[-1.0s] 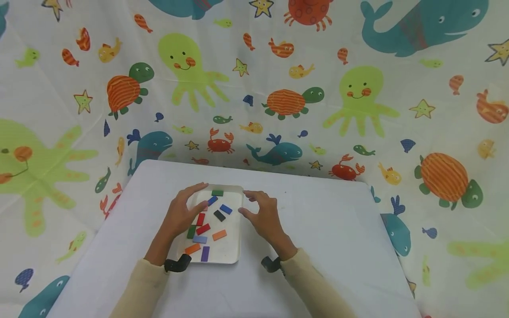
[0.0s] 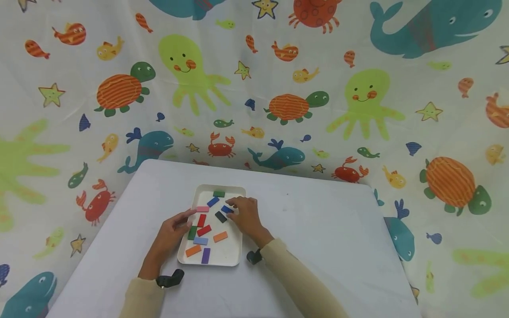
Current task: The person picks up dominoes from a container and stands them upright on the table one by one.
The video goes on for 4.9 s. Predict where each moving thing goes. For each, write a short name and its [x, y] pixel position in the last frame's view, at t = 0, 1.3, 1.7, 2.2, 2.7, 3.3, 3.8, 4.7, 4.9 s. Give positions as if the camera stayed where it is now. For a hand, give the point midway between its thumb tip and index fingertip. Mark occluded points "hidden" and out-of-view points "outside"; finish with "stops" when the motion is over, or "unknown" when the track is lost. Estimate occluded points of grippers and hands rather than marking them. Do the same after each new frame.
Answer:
blue domino: [227, 210] [228, 200] [239, 195] [249, 191] [254, 194] [254, 196] [253, 199] [250, 201] [250, 201]
left hand: [188, 216] [187, 218] [186, 220] [184, 221] [184, 220] [184, 220] [181, 221] stops
right hand: [221, 208] [221, 201] [231, 195] [242, 192] [247, 194] [249, 197] [249, 200] [246, 195] [238, 195]

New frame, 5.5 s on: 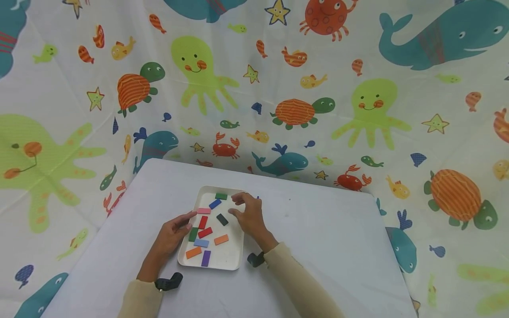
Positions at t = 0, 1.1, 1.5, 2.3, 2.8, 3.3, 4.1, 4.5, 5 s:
black domino: [223, 219] [221, 218] [223, 218] [225, 211] [232, 203] [240, 197] [261, 190] [268, 191] [268, 195]
right hand: [225, 203] [215, 218] [216, 218] [219, 211] [225, 203] [233, 197] [255, 190] [261, 191] [261, 196]

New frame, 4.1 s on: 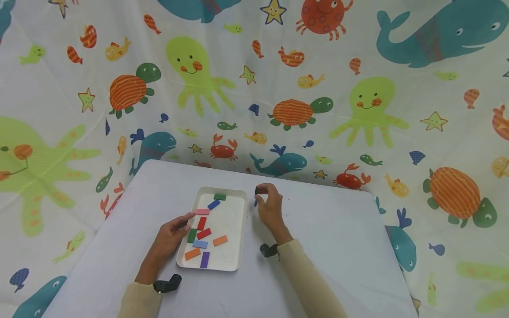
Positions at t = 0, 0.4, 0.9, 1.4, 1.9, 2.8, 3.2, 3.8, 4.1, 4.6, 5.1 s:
black domino: [258, 191] [265, 192] [266, 197] [264, 198] [264, 198] [259, 205] stops
right hand: [252, 191] [258, 192] [259, 197] [258, 198] [258, 198] [246, 199] [229, 213] [212, 231] [207, 236] [206, 241] [207, 244]

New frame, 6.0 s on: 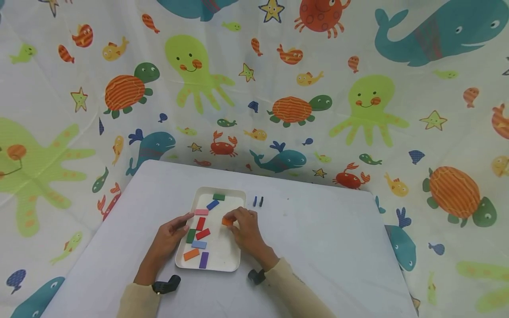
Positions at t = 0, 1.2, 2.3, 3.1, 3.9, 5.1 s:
orange domino: [227, 222] [260, 195] [271, 197] [268, 199] stops
right hand: [220, 222] [253, 197] [266, 198] [263, 201] [264, 197] [228, 195]

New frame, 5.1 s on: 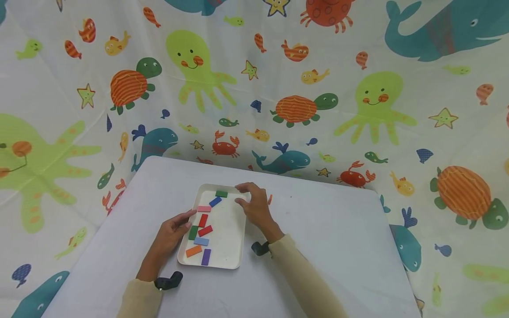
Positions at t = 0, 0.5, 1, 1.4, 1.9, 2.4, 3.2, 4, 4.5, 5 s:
blue domino: [215, 201] [215, 201] [215, 201] [215, 204] [215, 206] [215, 209] [219, 203] [229, 195] [241, 189] [251, 188]
right hand: [230, 192] [217, 195] [209, 197] [207, 201] [207, 204] [207, 208] [210, 203] [221, 194] [235, 190] [245, 188]

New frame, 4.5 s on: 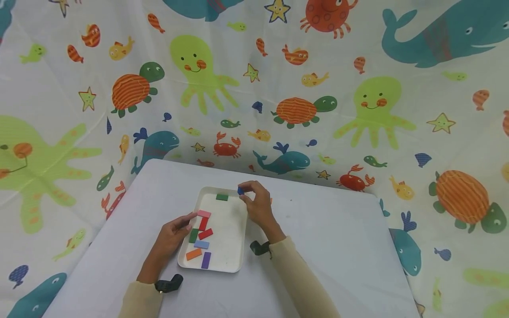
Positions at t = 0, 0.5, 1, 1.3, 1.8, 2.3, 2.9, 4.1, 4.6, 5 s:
blue domino: [241, 190] [251, 189] [261, 188] [267, 189] [276, 189] [279, 194] [277, 200] [275, 192] hidden hidden
left hand: [189, 221] [188, 222] [189, 222] [189, 222] [188, 221] [188, 222] [188, 221] [193, 207] stops
right hand: [235, 191] [245, 188] [256, 187] [262, 188] [271, 189] [274, 194] [273, 200] [272, 189] [267, 179] [255, 177]

